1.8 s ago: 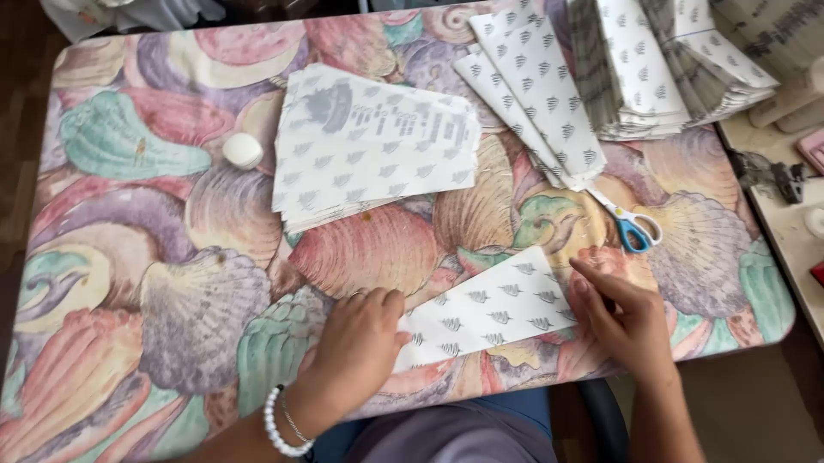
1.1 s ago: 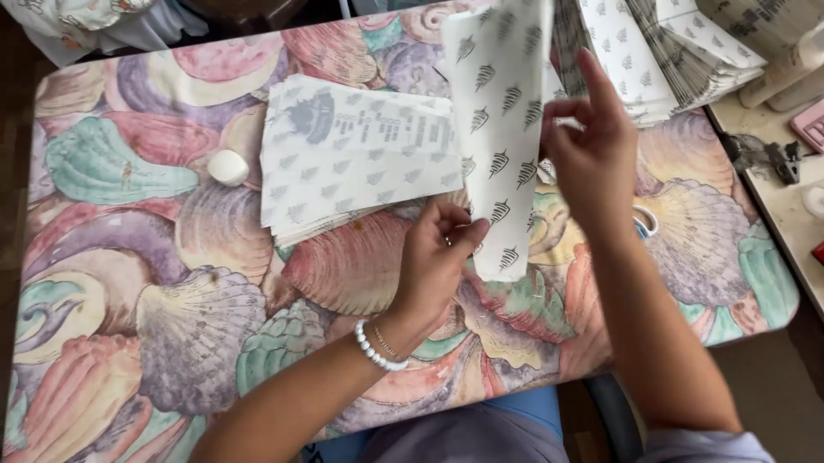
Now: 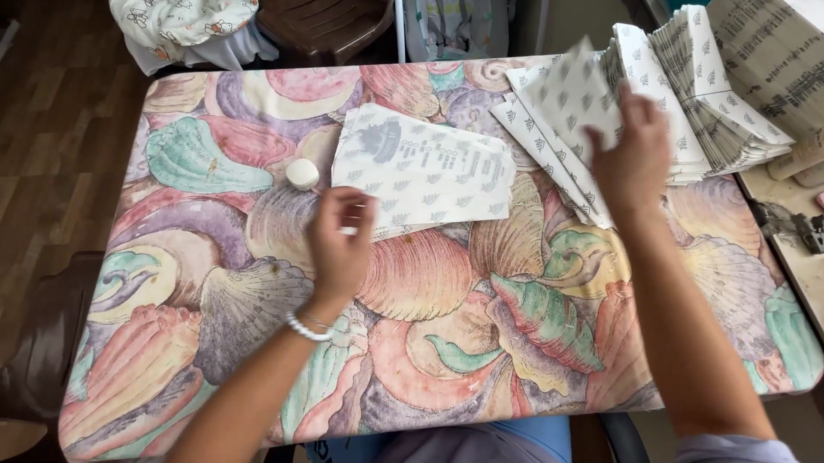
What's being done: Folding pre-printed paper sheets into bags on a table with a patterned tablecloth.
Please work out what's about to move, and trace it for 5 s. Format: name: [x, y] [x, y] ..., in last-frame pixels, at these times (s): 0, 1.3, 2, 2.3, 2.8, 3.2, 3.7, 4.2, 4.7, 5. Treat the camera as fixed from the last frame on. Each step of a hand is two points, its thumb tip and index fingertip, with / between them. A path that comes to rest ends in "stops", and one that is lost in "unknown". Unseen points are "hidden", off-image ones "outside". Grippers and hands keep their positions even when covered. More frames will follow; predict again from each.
leaf-print paper sheets with logo: [422, 167] [422, 167] [422, 167] [424, 167] [420, 142] [455, 304] [460, 336] [461, 296] [465, 308] [465, 313]
left hand: [371, 199]/[362, 195] [388, 213]/[395, 212] [395, 216]/[391, 218] [392, 212]/[385, 207] [417, 242]/[405, 214] [396, 286]/[403, 268] [387, 327]/[395, 304] [387, 332]/[389, 303] [383, 333]/[384, 297] [368, 334]/[369, 292]
right hand: [588, 130]/[622, 84] [419, 219]/[410, 216] [428, 201]/[434, 192] [417, 222]/[427, 205] [456, 175]/[468, 130] [474, 364]/[465, 353] [544, 340]/[599, 263] [540, 330]/[586, 265] [559, 328]/[615, 262] [561, 337]/[617, 279]

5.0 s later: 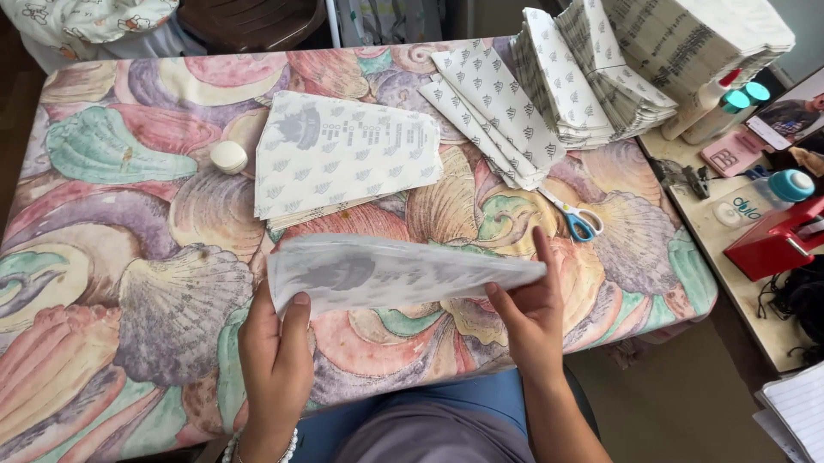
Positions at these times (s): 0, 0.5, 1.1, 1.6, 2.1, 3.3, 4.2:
leaf-print paper sheets with logo: [399, 273] [400, 291] [404, 263] [407, 270] [379, 268] [404, 314] [401, 317]
left hand: [298, 298]/[298, 258] [301, 294]/[316, 286] [300, 291]/[309, 284] [300, 290]/[309, 289] [307, 289]/[315, 286] [325, 261]/[329, 260] [311, 266]/[320, 270]
right hand: [490, 285]/[537, 228] [478, 289]/[513, 231] [477, 283]/[504, 233] [476, 281]/[497, 243] [443, 258]/[453, 230] [378, 250]/[369, 243] [385, 260]/[378, 261]

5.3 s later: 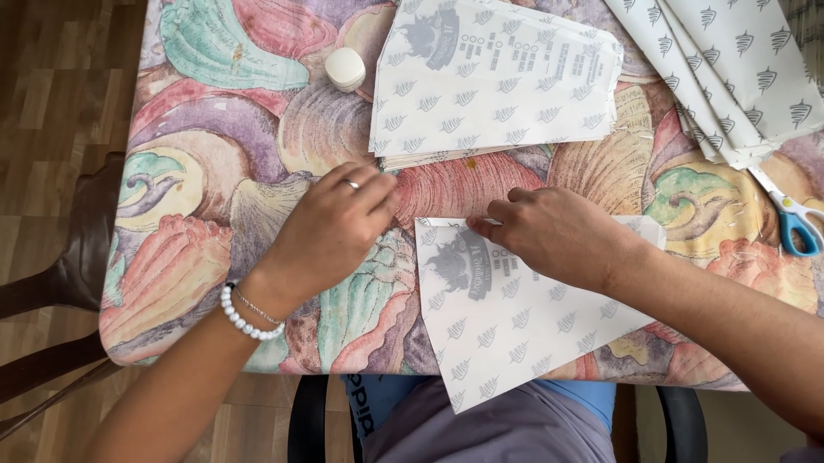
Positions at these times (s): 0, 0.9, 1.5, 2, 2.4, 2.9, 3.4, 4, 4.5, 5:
left hand: [382, 201]/[398, 196] [458, 258]/[486, 219] [458, 260]/[492, 218] [454, 257]/[491, 211] [456, 252]/[494, 218] [502, 254]/[514, 237] [504, 260]/[531, 218] [523, 255]/[565, 215] [529, 255]/[552, 215] [530, 256]/[555, 218]
right hand: [511, 233]/[487, 231] [643, 220]/[599, 221] [622, 230]/[606, 232] [627, 231]/[555, 214] [615, 245]/[579, 226] [630, 232]/[601, 223] [627, 234]/[580, 222] [643, 230]/[625, 236] [650, 229]/[626, 235] [636, 236]/[614, 218]

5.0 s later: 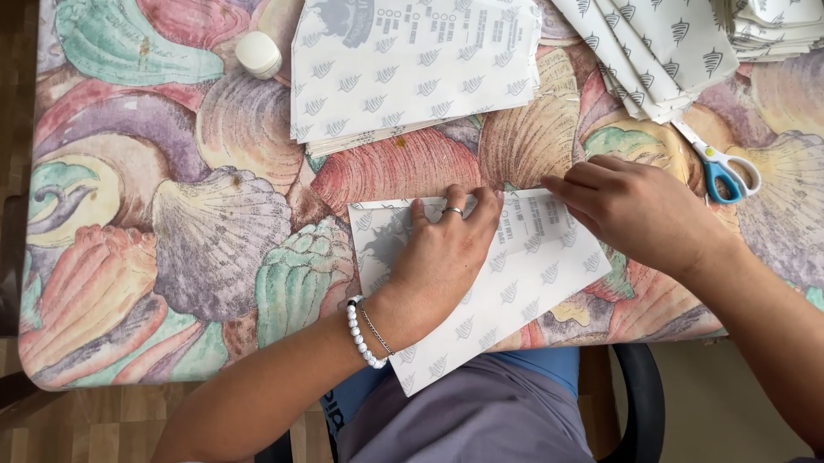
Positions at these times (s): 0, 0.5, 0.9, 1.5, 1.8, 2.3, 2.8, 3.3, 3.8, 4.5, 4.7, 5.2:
leaf-print paper sheets with logo: [476, 275] [476, 275] [476, 276] [474, 275] [471, 272] [643, 212] [553, 224] [555, 242] [552, 264] [546, 300] [519, 277] [507, 264]
left hand: [468, 234]/[488, 193] [466, 233]/[478, 206] [468, 231]/[478, 209] [470, 206]/[497, 191] [473, 198]/[487, 185] [494, 239]/[492, 223] [424, 286]/[429, 271] [429, 285]/[444, 264] [436, 298]/[440, 275] [437, 276]/[442, 253] [412, 241]/[417, 232] [399, 261]/[409, 253]
right hand: [568, 204]/[546, 188] [571, 199]/[562, 202] [577, 208]/[525, 193] [683, 195]/[661, 177] [674, 218]/[667, 192] [687, 277]/outside [574, 238]/[620, 207] [562, 248]/[602, 223] [545, 275]/[589, 219] [518, 282]/[466, 240] [457, 250]/[431, 174] [428, 371]/[434, 323]

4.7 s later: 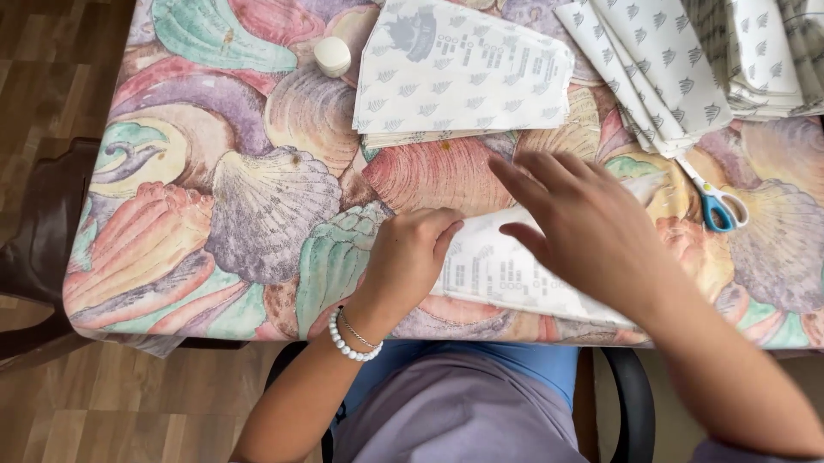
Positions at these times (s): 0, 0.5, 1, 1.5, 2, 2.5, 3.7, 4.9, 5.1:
left hand: [458, 225]/[462, 218] [447, 239]/[457, 233] [445, 278]/[452, 269] [443, 284]/[449, 279] [440, 280]/[449, 281] [440, 289]/[447, 286] [448, 285]/[454, 285] [442, 289]/[443, 296] [441, 288]/[446, 293]
right hand: [504, 230]/[492, 161] [458, 347]/[469, 301] [460, 336]/[471, 299] [501, 286]/[496, 284] [490, 289]/[480, 273] [523, 295]/[509, 287] [600, 304]/[583, 292] [599, 306]/[587, 293] [586, 298]/[580, 292]

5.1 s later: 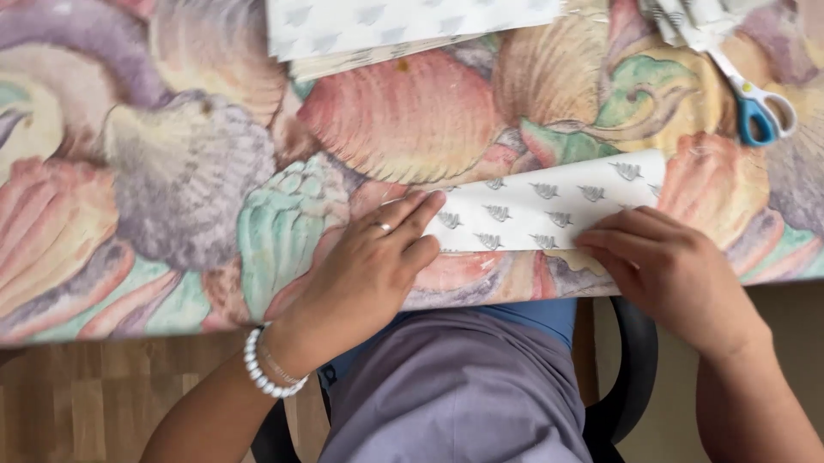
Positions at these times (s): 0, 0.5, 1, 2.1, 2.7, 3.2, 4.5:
left hand: [413, 256]/[419, 261] [412, 257]/[421, 258] [414, 253]/[425, 255] [420, 257]/[435, 250] [429, 255]/[433, 255] [396, 262]/[464, 232] [439, 259]/[457, 252]
right hand: [591, 250]/[583, 243] [518, 196]/[505, 172] [593, 233]/[597, 197] [606, 254]/[589, 240] [501, 245]/[481, 192] [656, 152]/[662, 149] [606, 255]/[584, 243]

